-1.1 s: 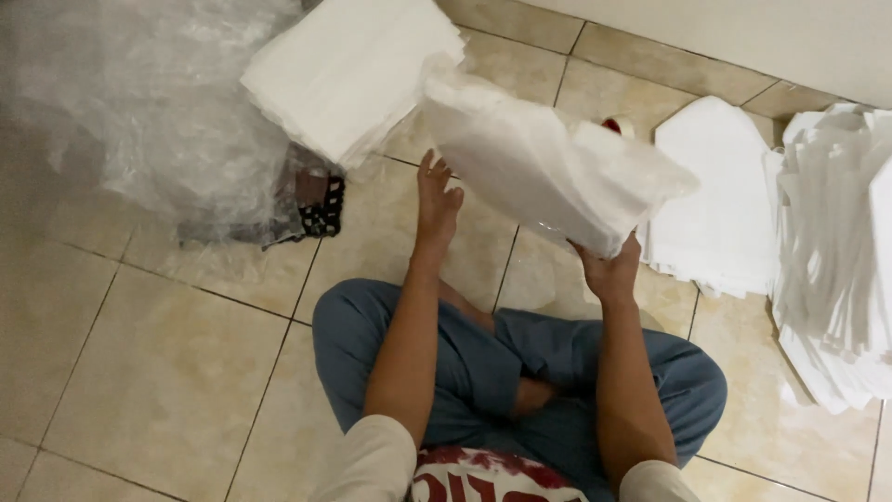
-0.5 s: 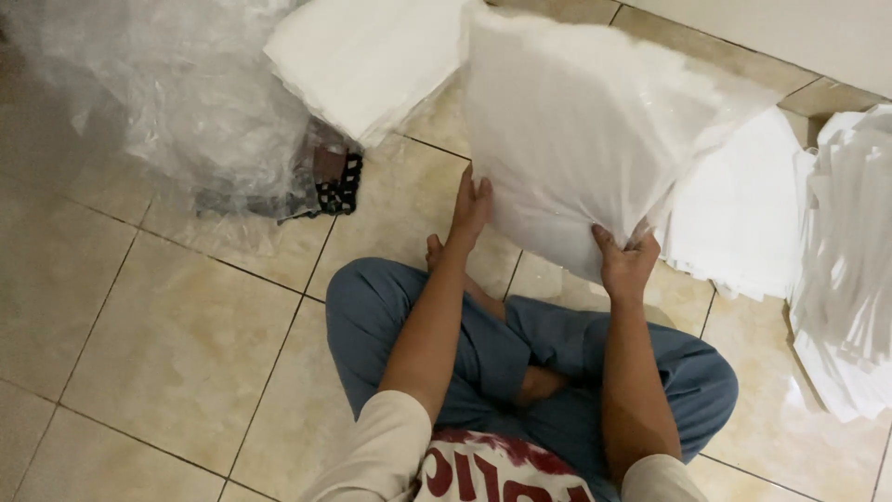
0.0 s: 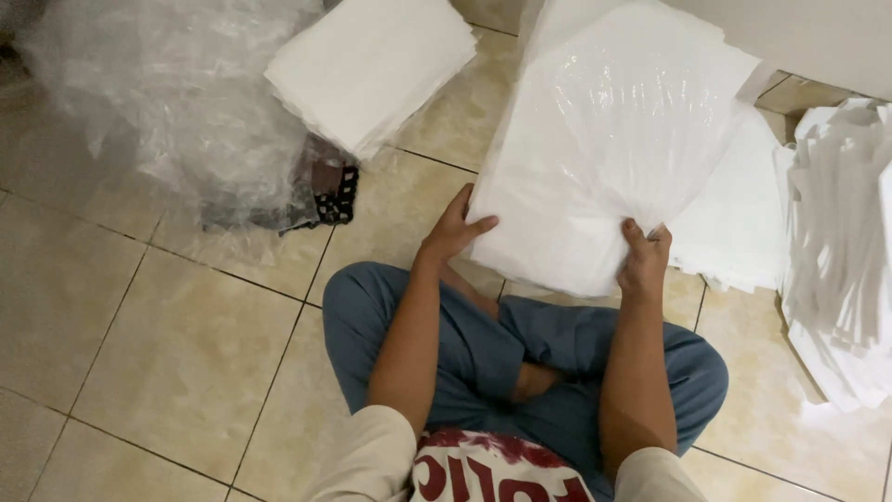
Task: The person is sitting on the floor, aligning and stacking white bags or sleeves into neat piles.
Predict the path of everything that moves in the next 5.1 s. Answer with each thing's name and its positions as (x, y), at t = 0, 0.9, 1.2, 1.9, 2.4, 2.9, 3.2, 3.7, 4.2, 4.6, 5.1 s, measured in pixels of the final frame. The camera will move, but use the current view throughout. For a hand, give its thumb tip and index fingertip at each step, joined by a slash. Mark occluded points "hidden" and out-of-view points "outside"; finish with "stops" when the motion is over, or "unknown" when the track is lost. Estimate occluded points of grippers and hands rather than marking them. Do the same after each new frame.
plastic-wrapped bundle of white bags: (610, 151) (545, 188) (543, 193) (482, 208) (469, 197) (499, 173) (498, 202) (506, 199) (499, 202) (432, 181) (481, 244)
left hand: (506, 215)/(481, 181) (402, 219)/(440, 199) (437, 234)/(448, 213) (409, 265)/(399, 239) (360, 278)/(322, 261) (346, 259)/(388, 249) (418, 242)/(429, 258) (413, 220)/(404, 221) (389, 213)/(386, 199) (377, 214)/(394, 210) (411, 226)/(414, 217)
right hand: (627, 217)/(635, 215) (601, 213)/(597, 211) (616, 215)/(637, 209) (565, 218)/(548, 206) (541, 220)/(536, 203) (577, 260)/(578, 191) (527, 240)/(536, 234) (577, 219)/(606, 222) (589, 227)/(586, 211) (473, 277)/(474, 250) (580, 229)/(535, 231)

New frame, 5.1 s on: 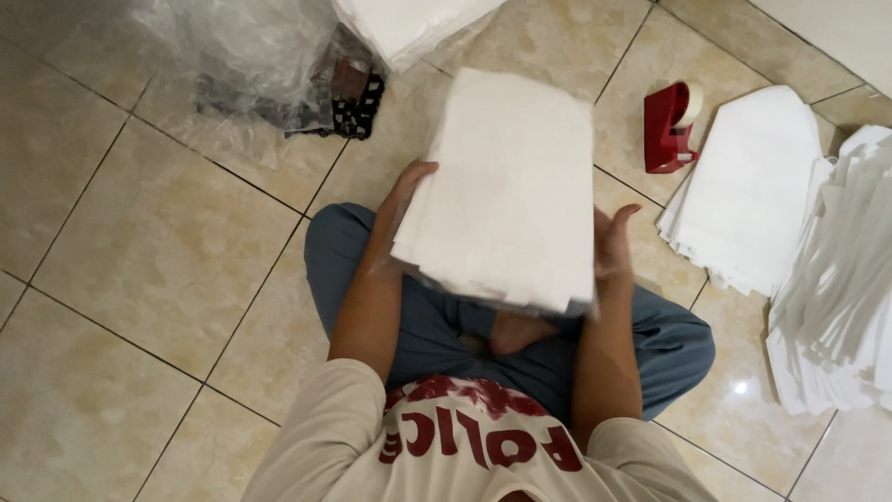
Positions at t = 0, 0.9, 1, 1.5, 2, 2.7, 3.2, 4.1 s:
plastic-wrapped bundle of white bags: (505, 192) (503, 69) outside outside outside outside stops
left hand: (440, 157)/(440, 148) (395, 95)/(352, 78) (373, 34)/(315, 3) (390, 17)/outside (411, 24)/outside (520, 135)/(518, 106) (589, 209)/(590, 186) (609, 187)/(605, 178)
right hand: (622, 200)/(568, 191) (518, 126)/(532, 98) (507, 56)/(521, 23) (419, 68)/(447, 37) (416, 94)/(434, 54) (655, 223)/(664, 213) (656, 189)/(678, 173) (691, 159)/(729, 150)

